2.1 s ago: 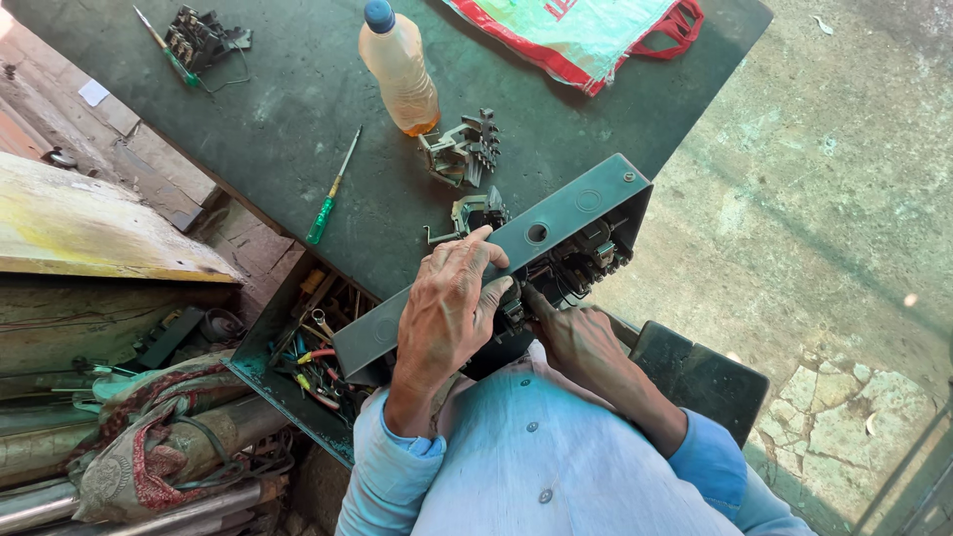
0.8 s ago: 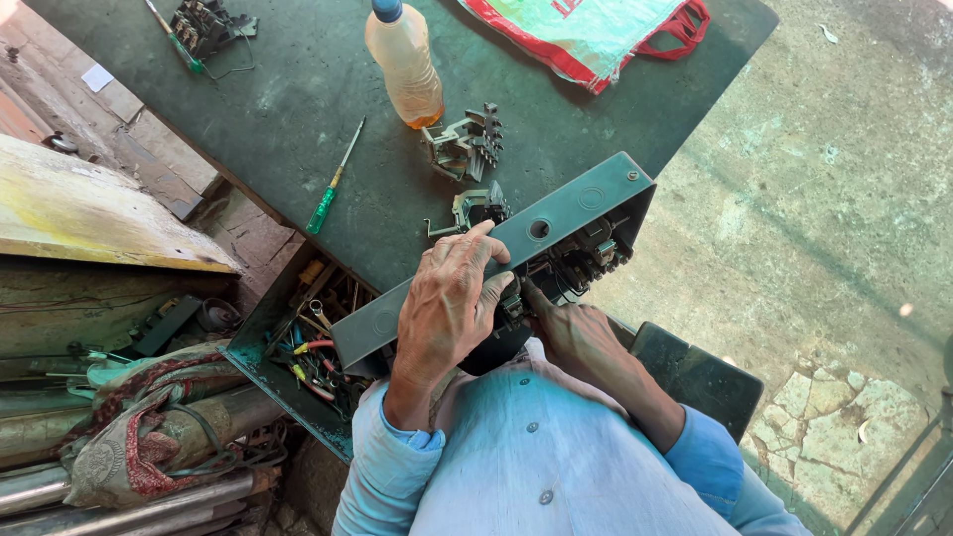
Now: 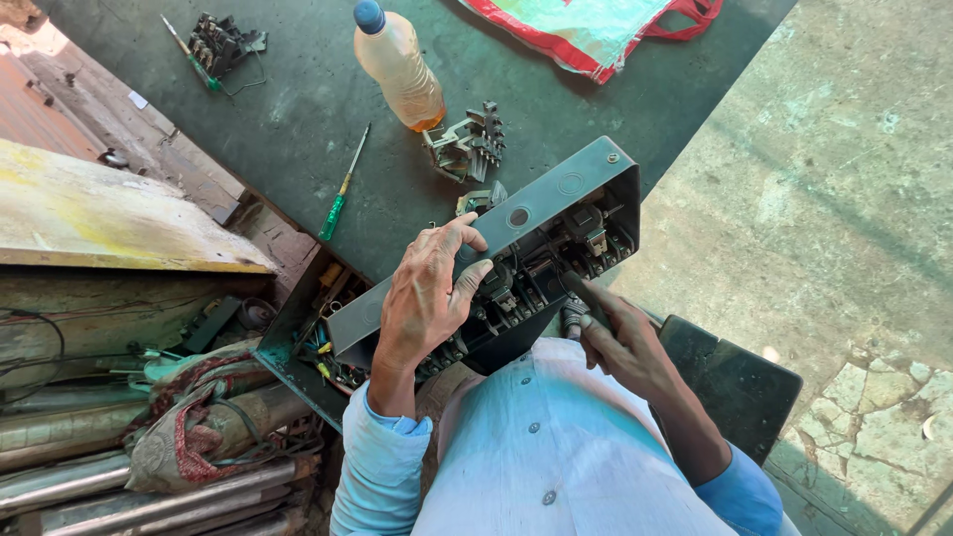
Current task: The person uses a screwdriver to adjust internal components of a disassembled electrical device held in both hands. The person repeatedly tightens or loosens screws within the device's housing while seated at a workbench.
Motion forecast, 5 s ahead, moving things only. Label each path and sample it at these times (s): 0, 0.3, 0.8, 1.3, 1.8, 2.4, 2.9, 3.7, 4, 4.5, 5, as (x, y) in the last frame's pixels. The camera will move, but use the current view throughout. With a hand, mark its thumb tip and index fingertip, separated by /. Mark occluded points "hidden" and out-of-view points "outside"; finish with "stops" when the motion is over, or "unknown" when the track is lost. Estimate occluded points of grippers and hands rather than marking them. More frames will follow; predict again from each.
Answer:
grey metal electrical box with internal components: (499, 265) (499, 269) (492, 273) (485, 276) (481, 278) (478, 285) (481, 285) (477, 289) stops
left hand: (488, 262)/(475, 241) (490, 266)/(476, 245) (487, 269)/(473, 250) (487, 277)/(472, 255) (483, 278)/(469, 258) (483, 281)/(469, 261) (487, 282)/(469, 261) (483, 289)/(469, 270) stops
right hand: (584, 316)/(575, 279) (539, 341)/(526, 296) (527, 329)/(528, 319) (534, 333)/(526, 311) (535, 342)/(522, 305) (527, 334)/(524, 313) (523, 329)/(520, 305) (518, 333)/(522, 325) (518, 338)/(525, 326) (519, 334)/(521, 320) (518, 335)/(524, 328)

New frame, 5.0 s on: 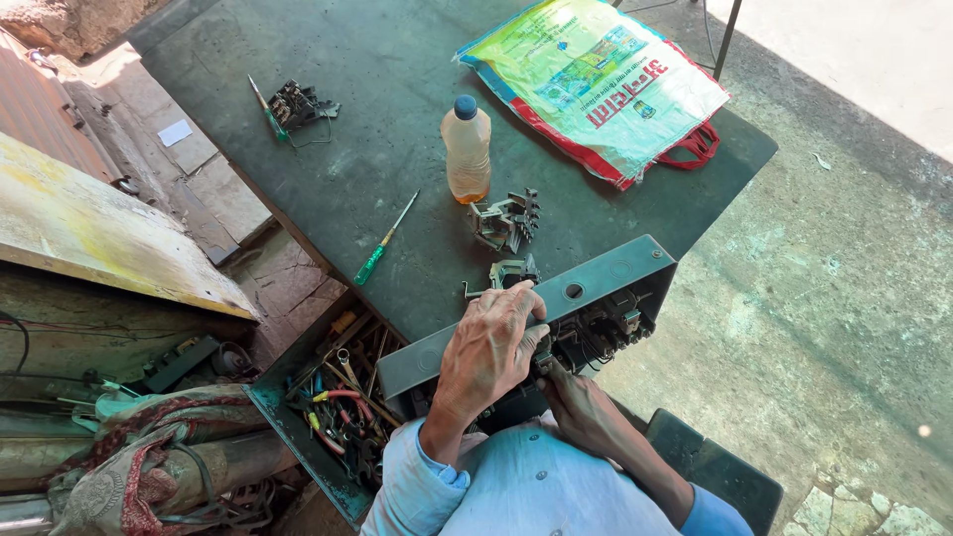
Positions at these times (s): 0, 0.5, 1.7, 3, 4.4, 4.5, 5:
right hand: (543, 390)/(547, 386) (545, 384)/(551, 387) (555, 405)/(550, 377) (554, 402)/(552, 385) (582, 407)/(565, 362) (608, 395)/(593, 362) (668, 377)/(636, 353)

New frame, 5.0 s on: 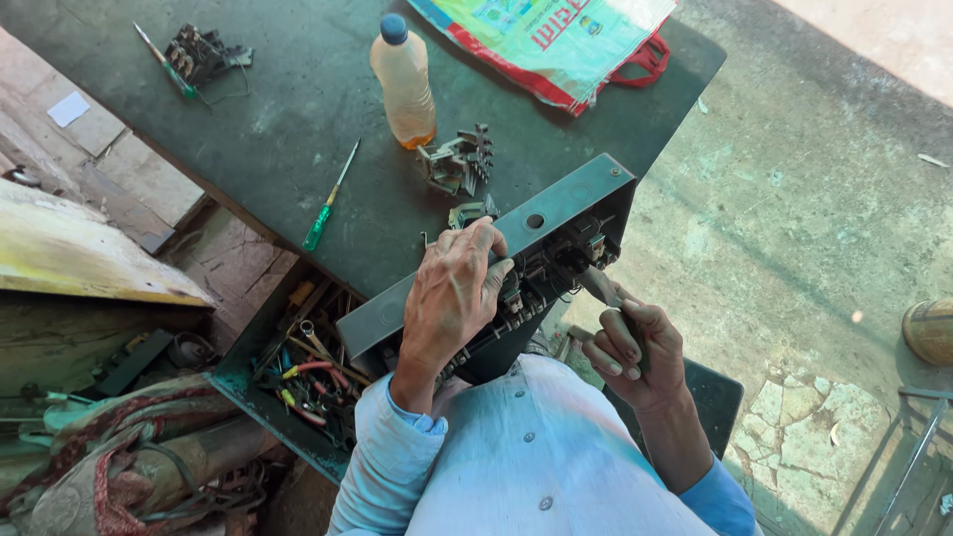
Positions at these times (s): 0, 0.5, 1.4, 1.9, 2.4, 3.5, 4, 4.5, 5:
right hand: (631, 301)/(599, 282) (563, 349)/(557, 328) (518, 348)/(517, 331) (516, 341)/(516, 325) (513, 343)/(521, 340) (511, 345)/(525, 347) stops

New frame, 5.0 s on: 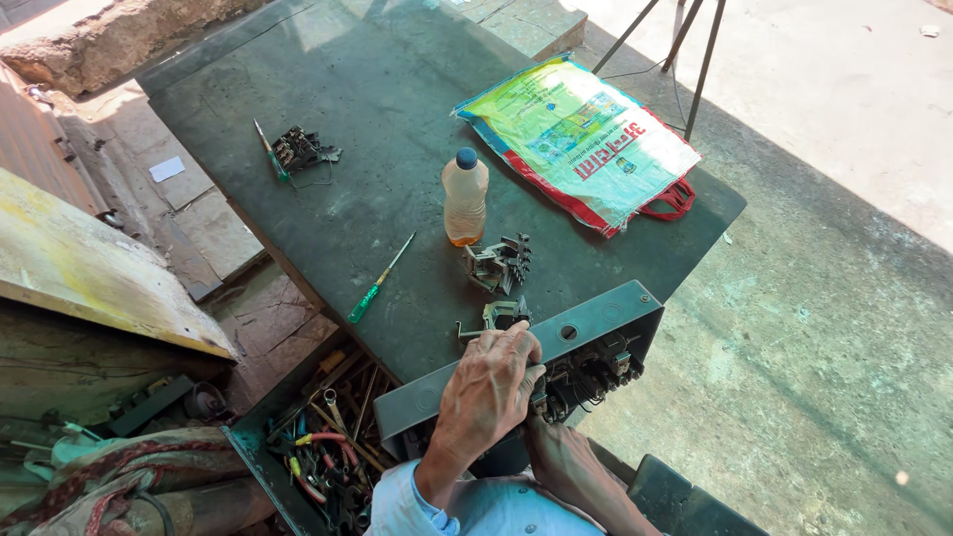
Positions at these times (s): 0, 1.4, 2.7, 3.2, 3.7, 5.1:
right hand: (530, 440)/(540, 442) (534, 441)/(534, 436) (539, 459)/(537, 411) (543, 445)/(543, 412) (534, 433)/(533, 404) (531, 430)/(535, 416)

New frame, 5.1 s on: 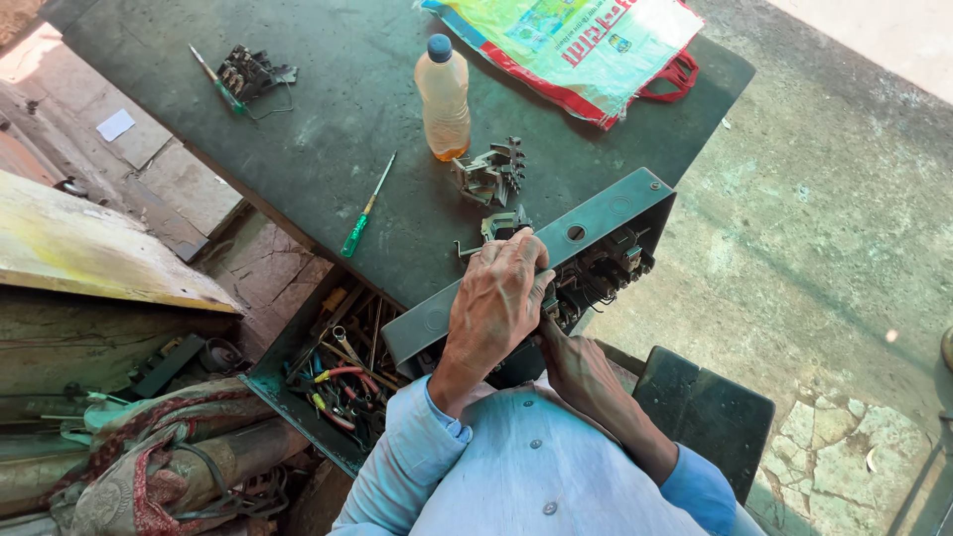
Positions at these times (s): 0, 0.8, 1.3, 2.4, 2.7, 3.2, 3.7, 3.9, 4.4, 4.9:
left hand: (551, 274)/(537, 259) (549, 270)/(535, 257) (552, 269)/(537, 254) (550, 268)/(537, 251) (552, 269)/(538, 254) (550, 266)/(537, 237) (551, 266)/(537, 248) stops
right hand: (541, 345)/(543, 331) (575, 360)/(563, 326) (566, 342)/(562, 311) (570, 362)/(561, 314) (564, 365)/(556, 318) (550, 358)/(542, 311) (543, 354)/(538, 324) (550, 360)/(542, 314) (549, 358)/(542, 311) (587, 358)/(567, 328)

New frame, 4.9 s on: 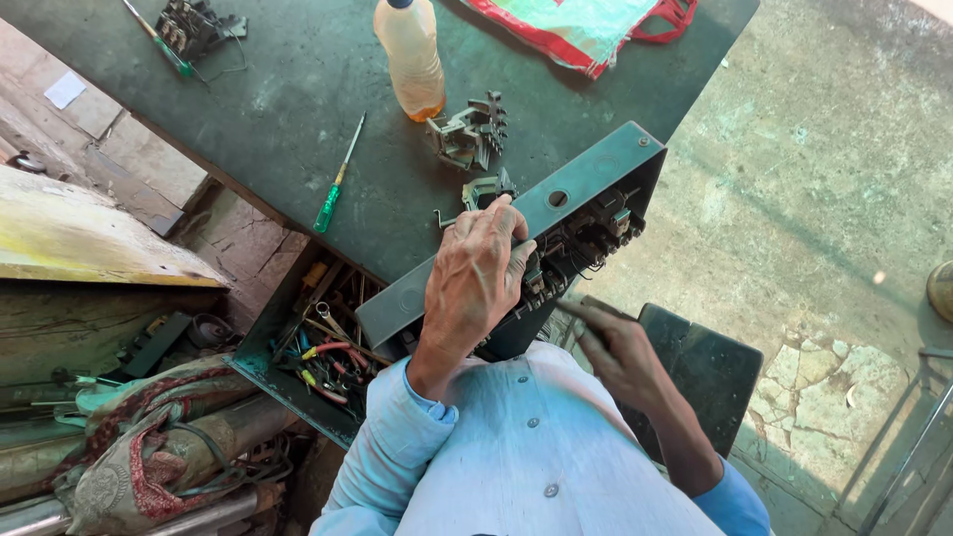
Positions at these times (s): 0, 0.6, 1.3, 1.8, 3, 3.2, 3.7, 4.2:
right hand: (580, 335)/(560, 304) (606, 315)/(582, 296) (551, 324)/(545, 287) (577, 320)/(566, 276) (563, 315)/(553, 269) stops

